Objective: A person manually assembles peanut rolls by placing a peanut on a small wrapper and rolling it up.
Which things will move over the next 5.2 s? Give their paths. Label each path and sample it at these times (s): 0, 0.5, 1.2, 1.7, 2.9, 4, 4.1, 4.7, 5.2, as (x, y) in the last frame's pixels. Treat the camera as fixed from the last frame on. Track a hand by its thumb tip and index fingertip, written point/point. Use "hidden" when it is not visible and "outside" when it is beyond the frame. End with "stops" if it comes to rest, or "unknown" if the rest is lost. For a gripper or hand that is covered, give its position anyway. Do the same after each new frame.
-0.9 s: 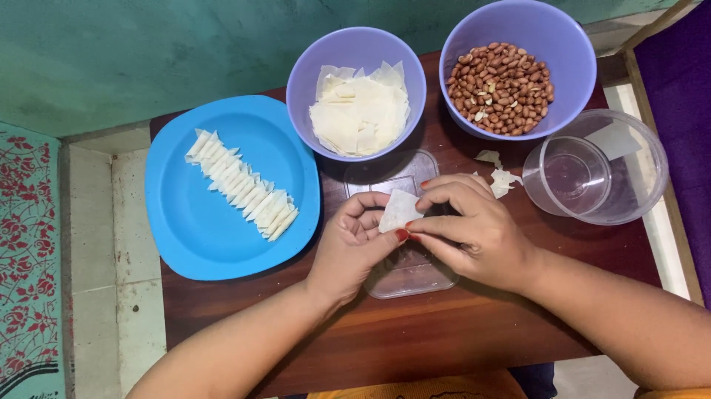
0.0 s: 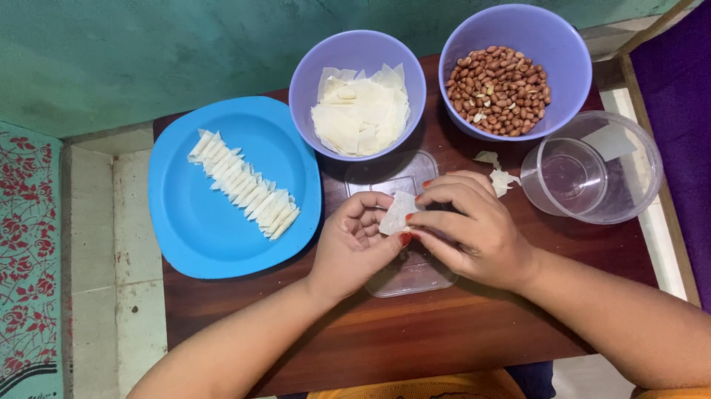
small white pastry wrapper: (398, 214) (402, 213) (397, 198) (402, 201) (403, 227) (411, 231) (411, 232) (417, 233) (303, 204)
left hand: (409, 238)/(393, 204) (411, 239)/(395, 203) (398, 227)/(378, 185) (395, 226)/(375, 181) (421, 240)/(411, 212) (419, 243)/(413, 225) (419, 243)/(415, 227) (416, 244)/(416, 236) (305, 202)/(311, 198)
right hand: (413, 228)/(407, 219) (417, 226)/(413, 221) (418, 227)/(407, 212) (427, 217)/(419, 181) (415, 252)/(411, 190) (425, 237)/(416, 183) (425, 238)/(415, 184) (425, 238)/(409, 192) (426, 221)/(406, 185)

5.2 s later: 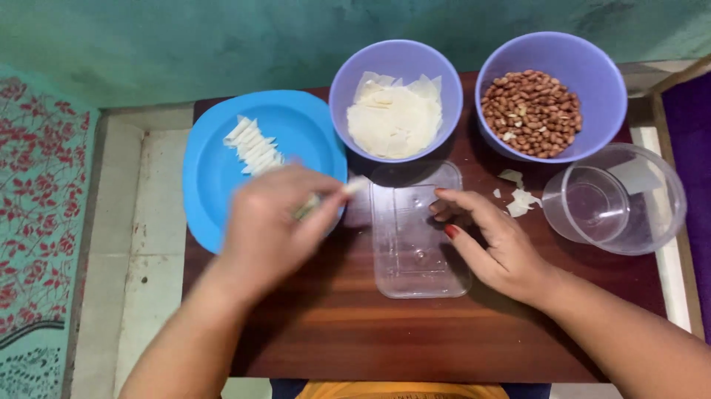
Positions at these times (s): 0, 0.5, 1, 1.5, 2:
small white pastry wrapper: (337, 194) (275, 183) (351, 269) (414, 294) (407, 266)
left hand: (338, 193)/(345, 190) (270, 189)/(267, 189) (335, 270)/(339, 265) (400, 293)/(407, 292) (406, 287)/(409, 266)
right hand: (449, 229)/(435, 191) (446, 233)/(427, 202) (429, 272)/(425, 236) (424, 295)/(416, 261) (429, 279)/(425, 232)

